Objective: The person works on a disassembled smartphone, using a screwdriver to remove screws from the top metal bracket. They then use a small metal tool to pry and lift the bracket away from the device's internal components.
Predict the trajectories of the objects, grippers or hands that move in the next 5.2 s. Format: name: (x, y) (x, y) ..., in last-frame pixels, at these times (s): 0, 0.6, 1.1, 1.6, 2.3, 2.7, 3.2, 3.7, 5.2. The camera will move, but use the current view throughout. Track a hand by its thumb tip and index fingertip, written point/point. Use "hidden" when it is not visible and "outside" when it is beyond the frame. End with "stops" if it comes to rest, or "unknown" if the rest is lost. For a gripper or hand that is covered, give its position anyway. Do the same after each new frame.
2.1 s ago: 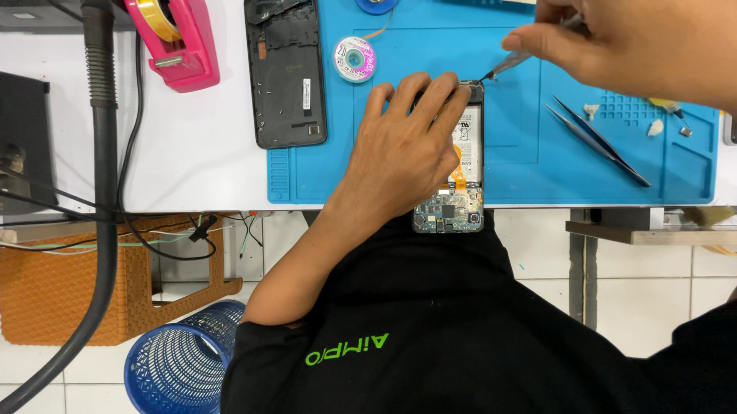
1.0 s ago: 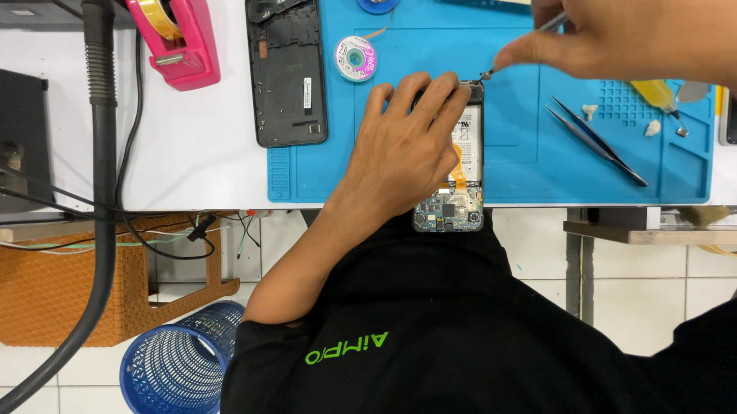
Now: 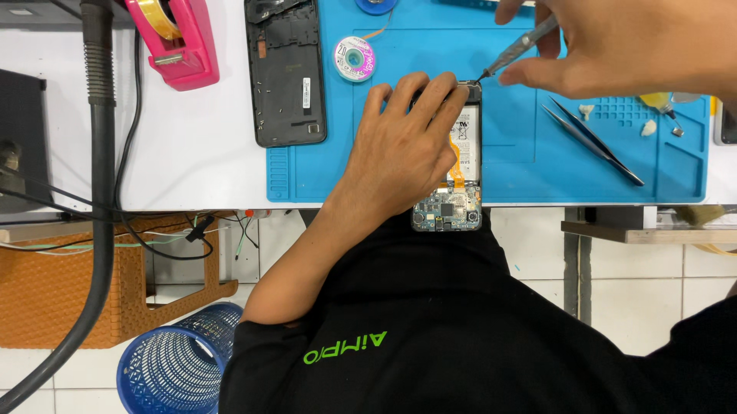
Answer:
silver precision screwdriver: (527, 41) (558, 61) (542, 83) (557, 74) (553, 67) (531, 60) (524, 56) (508, 48) (506, 40)
left hand: (439, 131)/(459, 88) (461, 127)/(460, 100) (447, 121)/(448, 131) (423, 110)/(418, 123) (432, 116)/(433, 94) (434, 121)/(443, 101) (430, 121)/(445, 96) (429, 117)/(444, 95) (425, 126)/(445, 95)
right hand: (510, 84)/(511, 23) (546, 57)/(562, 70) (510, 79)/(541, 99) (547, 61)/(552, 75) (550, 78)/(548, 56) (535, 65)/(528, 56) (502, 60)/(540, 46) (476, 61)/(531, 54) (495, 64)/(502, 40)

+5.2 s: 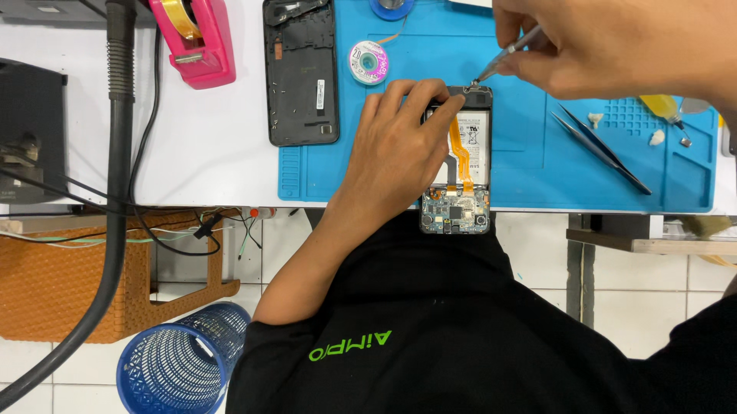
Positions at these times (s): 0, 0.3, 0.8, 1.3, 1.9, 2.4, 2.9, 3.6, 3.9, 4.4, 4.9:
silver precision screwdriver: (516, 47) (518, 46) (524, 49) (548, 57) (537, 75) (540, 84) (535, 88) (564, 67) (554, 69) (557, 51) (518, 61)
left hand: (434, 128)/(455, 99) (435, 125)/(456, 100) (435, 126)/(457, 99) (458, 119)/(458, 102) (440, 117)/(440, 118) (443, 117)/(437, 127) (447, 114)/(443, 128) (429, 105)/(430, 112) (423, 105)/(425, 111) (436, 110)/(422, 66) (415, 123)/(434, 97)
right hand: (504, 70)/(512, 47) (509, 70)/(512, 45) (512, 74)/(533, 47) (534, 55)/(548, 72) (514, 65)/(539, 94) (523, 78)/(538, 91) (508, 89)/(525, 102) (554, 54)/(560, 71) (548, 60)/(546, 64) (567, 54)/(558, 38) (526, 58)/(516, 59)

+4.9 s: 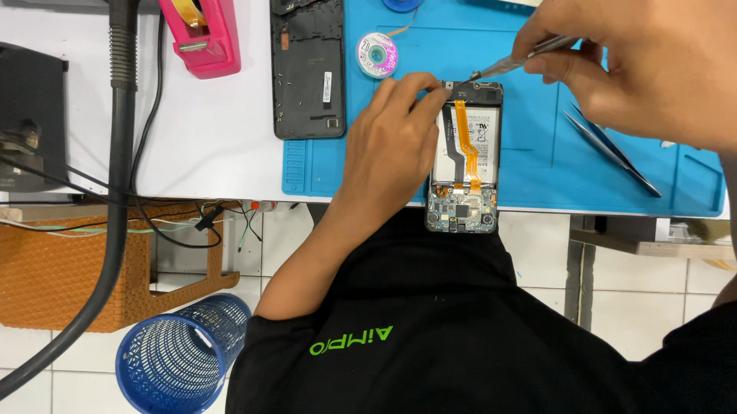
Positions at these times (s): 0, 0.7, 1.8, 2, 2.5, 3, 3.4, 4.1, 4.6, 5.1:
silver precision screwdriver: (530, 56) (505, 48) (493, 37) (496, 42) (499, 37) (506, 34) (508, 34) (557, 48) (579, 43) (574, 44)
left hand: (422, 118)/(442, 92) (430, 108)/(444, 91) (429, 111)/(444, 89) (430, 112)/(445, 90) (429, 110)/(444, 89) (433, 108)/(444, 91) (433, 108)/(444, 91) (463, 116)/(464, 103) (440, 98)/(447, 101) (442, 102)/(443, 105)
right hand: (538, 54)/(527, 54) (488, 47)/(538, 53) (488, 55)/(485, 37) (473, 64)/(514, 47) (490, 59)/(500, 33) (488, 60)/(518, 24) (483, 62)/(518, 43) (545, 74)/(529, 53) (562, 61)/(559, 49) (559, 64)/(555, 51)

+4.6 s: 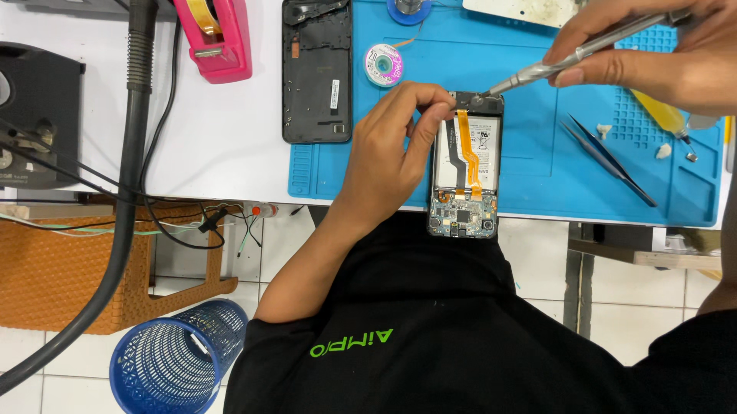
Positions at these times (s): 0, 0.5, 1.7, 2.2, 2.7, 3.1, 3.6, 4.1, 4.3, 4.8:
silver precision screwdriver: (571, 60) (566, 61) (568, 80) (565, 82) stops
left hand: (440, 108)/(447, 111) (441, 112)/(443, 114) (473, 138)/(472, 118) stops
right hand: (556, 76)/(553, 65) (553, 79)/(549, 67) (577, 85)/(564, 78) (556, 91)/(566, 76) (547, 73)/(592, 90) (532, 110)/(575, 70) (545, 92)/(604, 86) (544, 119)/(540, 45) (536, 94)/(597, 88) (552, 103)/(566, 76)

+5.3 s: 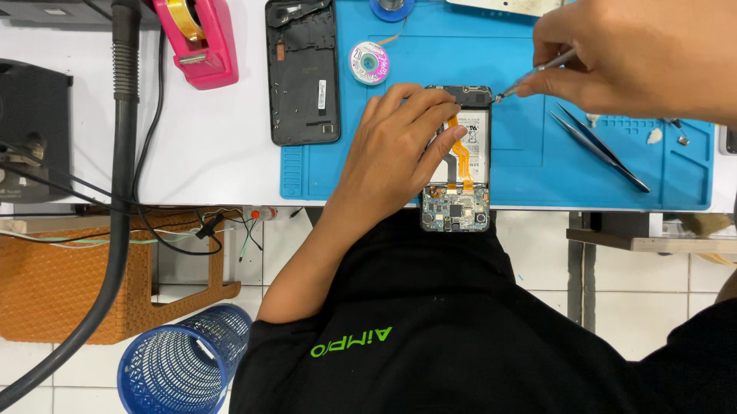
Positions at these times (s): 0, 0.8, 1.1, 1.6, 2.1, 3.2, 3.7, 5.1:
silver precision screwdriver: (545, 68) (535, 89) (534, 90) (567, 70) (552, 58) (528, 76) (516, 55) (525, 65)
left hand: (460, 130)/(458, 111) (446, 129)/(443, 135) (432, 119)/(437, 128) (435, 116)/(432, 120) (441, 119)/(428, 63) (429, 119)/(440, 91) stops
right hand: (521, 91)/(561, 69) (518, 112)/(513, 85) (516, 109)/(513, 79) (559, 97)/(547, 60) (551, 76)/(548, 44) (509, 90)/(561, 68) (496, 91)/(496, 29) (510, 86)/(567, 69)

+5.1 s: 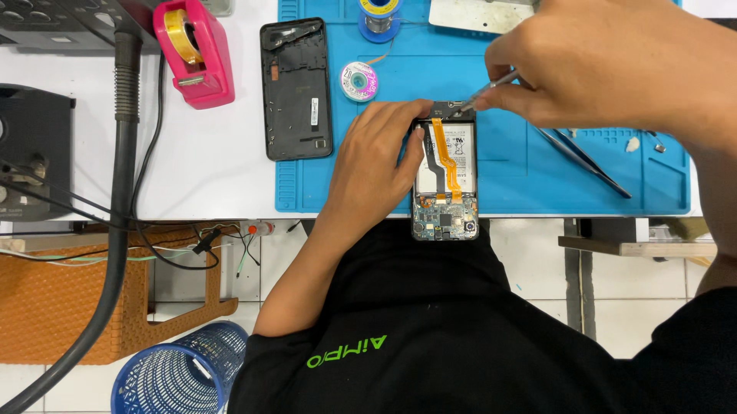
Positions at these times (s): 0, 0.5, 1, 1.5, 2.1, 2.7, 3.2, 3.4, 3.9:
silver precision screwdriver: (502, 82) (502, 79) (508, 78) (497, 100) (521, 86) (511, 87) (484, 69) (476, 69) (464, 67)
left hand: (418, 131)/(427, 108) (419, 130)/(429, 105) (432, 134)/(433, 119) (423, 131)/(422, 132) (398, 116)/(406, 129) (388, 112)/(397, 124) (386, 137)/(404, 135) (387, 137)/(403, 142) (391, 133)/(404, 133)
right hand: (490, 101)/(541, 85) (490, 101)/(510, 83) (488, 103)/(489, 84) (483, 118)/(486, 98) (505, 105)/(509, 77) (489, 95)/(499, 80) (491, 74)/(482, 65) (485, 77)/(473, 71) (442, 76)/(494, 66)

